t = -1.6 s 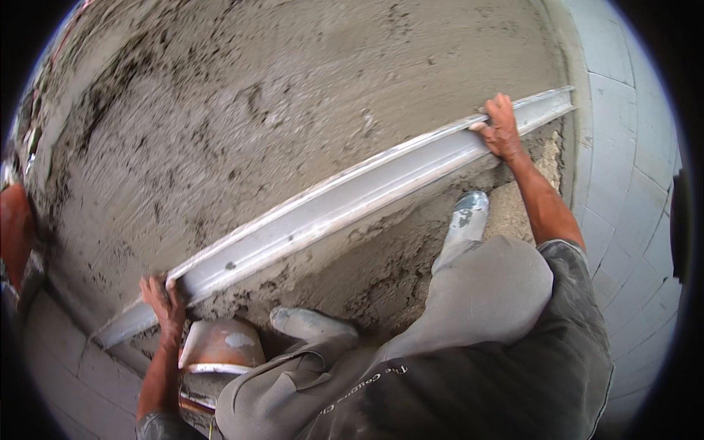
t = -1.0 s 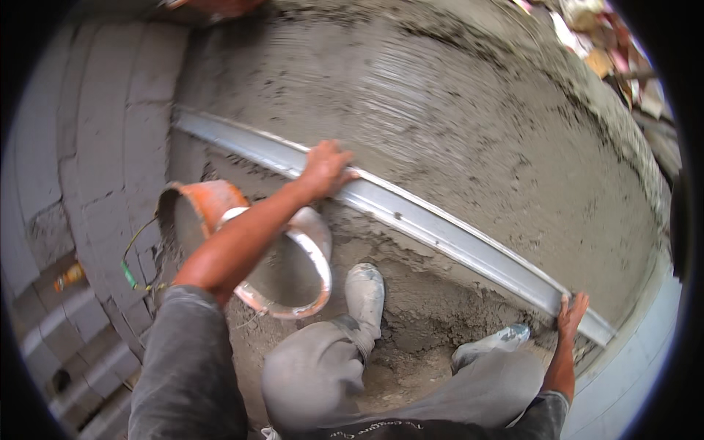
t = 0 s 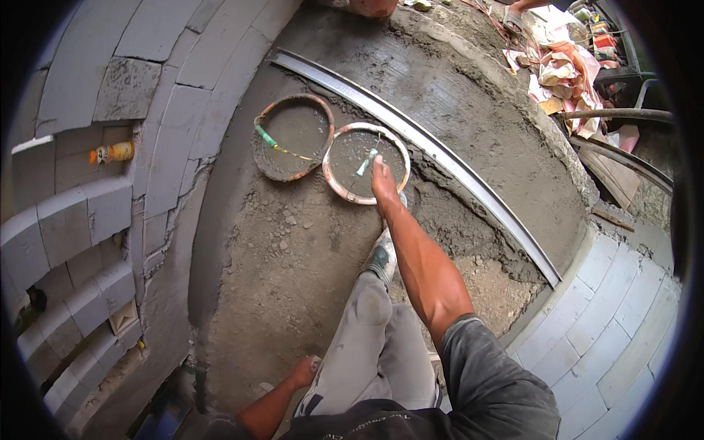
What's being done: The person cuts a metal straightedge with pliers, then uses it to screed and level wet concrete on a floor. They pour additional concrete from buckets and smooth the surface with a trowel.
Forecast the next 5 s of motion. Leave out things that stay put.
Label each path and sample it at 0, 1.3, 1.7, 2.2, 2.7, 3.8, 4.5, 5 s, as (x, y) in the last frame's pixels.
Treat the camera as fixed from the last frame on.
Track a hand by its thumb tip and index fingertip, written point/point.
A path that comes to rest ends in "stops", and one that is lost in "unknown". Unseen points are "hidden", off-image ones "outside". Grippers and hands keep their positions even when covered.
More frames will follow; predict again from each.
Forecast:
white-stained orange bucket: (366, 163) (342, 356) (400, 385) (480, 299) (526, 334) (409, 292) (428, 73) (436, 24)
left hand: (320, 369)/(319, 363) (289, 312)/(307, 317) (379, 341)/(403, 355) (461, 293)/(460, 293) (521, 363)/(529, 336) (356, 276)/(365, 274) (237, 284)/(239, 284) (283, 255)/(288, 257)
right hand: (375, 160)/(371, 167) outside (469, 439)/outside (519, 328)/(516, 328) (534, 348)/(529, 347) (463, 335)/(453, 338) (465, 58)/(476, 63) (449, 57)/(455, 55)

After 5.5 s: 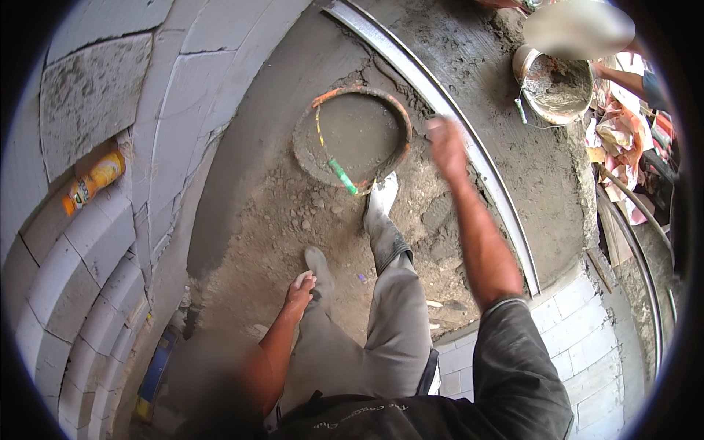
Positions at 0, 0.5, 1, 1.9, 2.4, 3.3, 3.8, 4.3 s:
light orange bucket with green grip: (352, 140) (345, 147) (314, 324) (411, 251) (466, 303) (408, 220) (393, 195) (369, 180)
left hand: (310, 277)/(311, 273) (250, 288)/(255, 278) (268, 273)/(299, 276) (384, 251)/(387, 237) (469, 340)/(485, 319) (406, 239)/(404, 204) (382, 206)/(378, 174) (345, 189)/(338, 169)
right hand: (430, 127)/(440, 117) (316, 200)/(328, 203) (371, 426)/(369, 423) (465, 292)/(460, 285) (478, 329)/(473, 318) (438, 257)/(431, 248) (420, 231)/(413, 224) (415, 229)/(405, 228)

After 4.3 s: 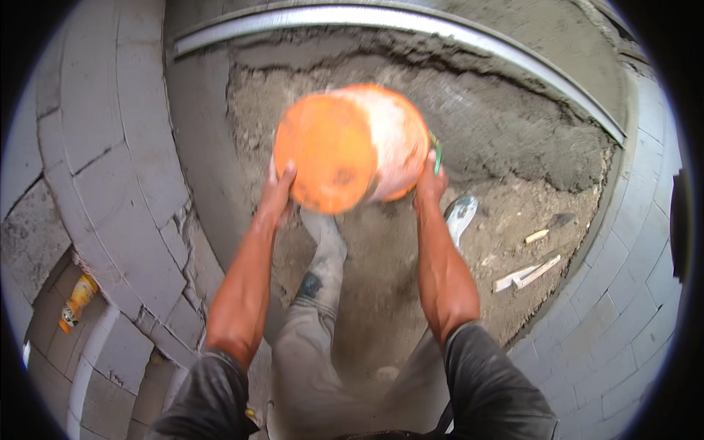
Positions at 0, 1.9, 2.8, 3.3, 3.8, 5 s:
light orange bucket with green grip: (352, 148) outside outside stops
red-orange bucket with green and yellow handle: hidden outside outside (481, 286) (367, 387) (443, 180)
left hand: (290, 167)/(281, 156) (202, 263)/(205, 258) (239, 319)/(244, 314) (272, 374)/(275, 365) (288, 309)/(321, 293) (393, 331)/(337, 248)

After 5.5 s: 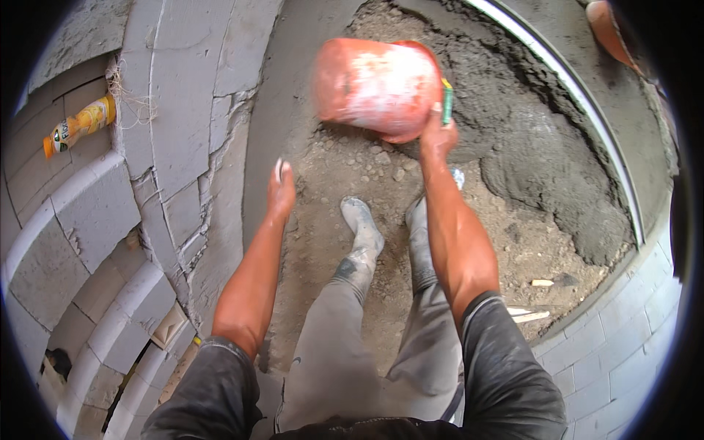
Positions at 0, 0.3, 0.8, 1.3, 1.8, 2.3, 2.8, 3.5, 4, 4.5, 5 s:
red-orange bucket with green and yellow handle: (380, 88) (368, 119) (527, 292) (469, 304) (470, 314) stops
red-orange bucket with yellow handle: hidden hidden hidden hidden hidden outside (471, 126) (492, 292) (397, 262) (337, 252) (398, 200)
left hand: (288, 165)/(280, 160) (325, 239)/(320, 238) (329, 221)/(321, 220) (292, 182)/(287, 184) (266, 78)/(267, 89) (215, 74)/(224, 87) (192, 89)/(198, 96) (259, 215)/(261, 204) (290, 226)/(317, 220) (270, 258)/(305, 252) (310, 212)/(343, 207)
right hand: (437, 101)/(432, 119) (420, 166)/(415, 189) (510, 314)/(504, 317) (493, 294)/(494, 294) unknown

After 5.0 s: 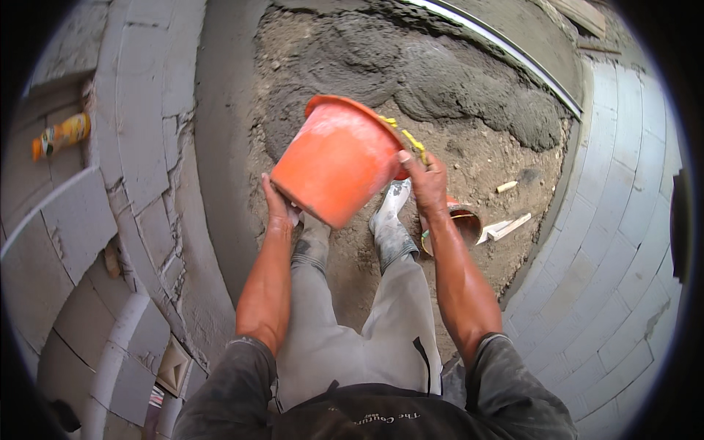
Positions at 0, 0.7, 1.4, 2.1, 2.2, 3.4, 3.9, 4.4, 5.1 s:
red-orange bucket with yellow handle: (338, 161) (526, 162) (435, 129) (307, 69) (319, 73) outside hidden hidden hidden
left hand: (262, 173)/(290, 168) (566, 229)/(579, 186) (426, 133)/(389, 100) (275, 85)/(239, 57) (257, 86)/(231, 74) (233, 276)/(233, 269) (243, 311)/(252, 308) (229, 316)/(248, 321) (228, 310)/(238, 323)
right hand: (404, 152)/(405, 159) (513, 173)/(503, 170) (493, 150)/(486, 151) (368, 81)/(359, 82) (367, 85)/(364, 91) unknown

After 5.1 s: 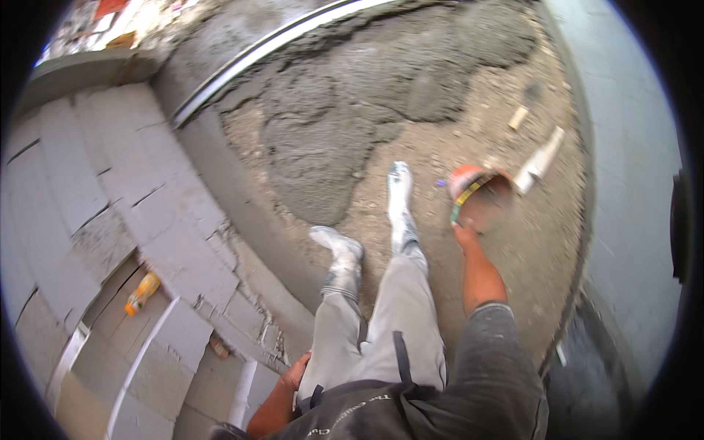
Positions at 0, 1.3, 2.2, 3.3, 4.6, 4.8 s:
red-orange bucket with green and yellow handle: (480, 198) outside outside hidden hidden hidden
left hand: (312, 351)/(326, 357) (196, 224)/(219, 236) unknown
right hand: (450, 223)/(465, 218) outside outside (476, 244)/(473, 244) (512, 111)/(520, 117) (512, 106)/(520, 112)

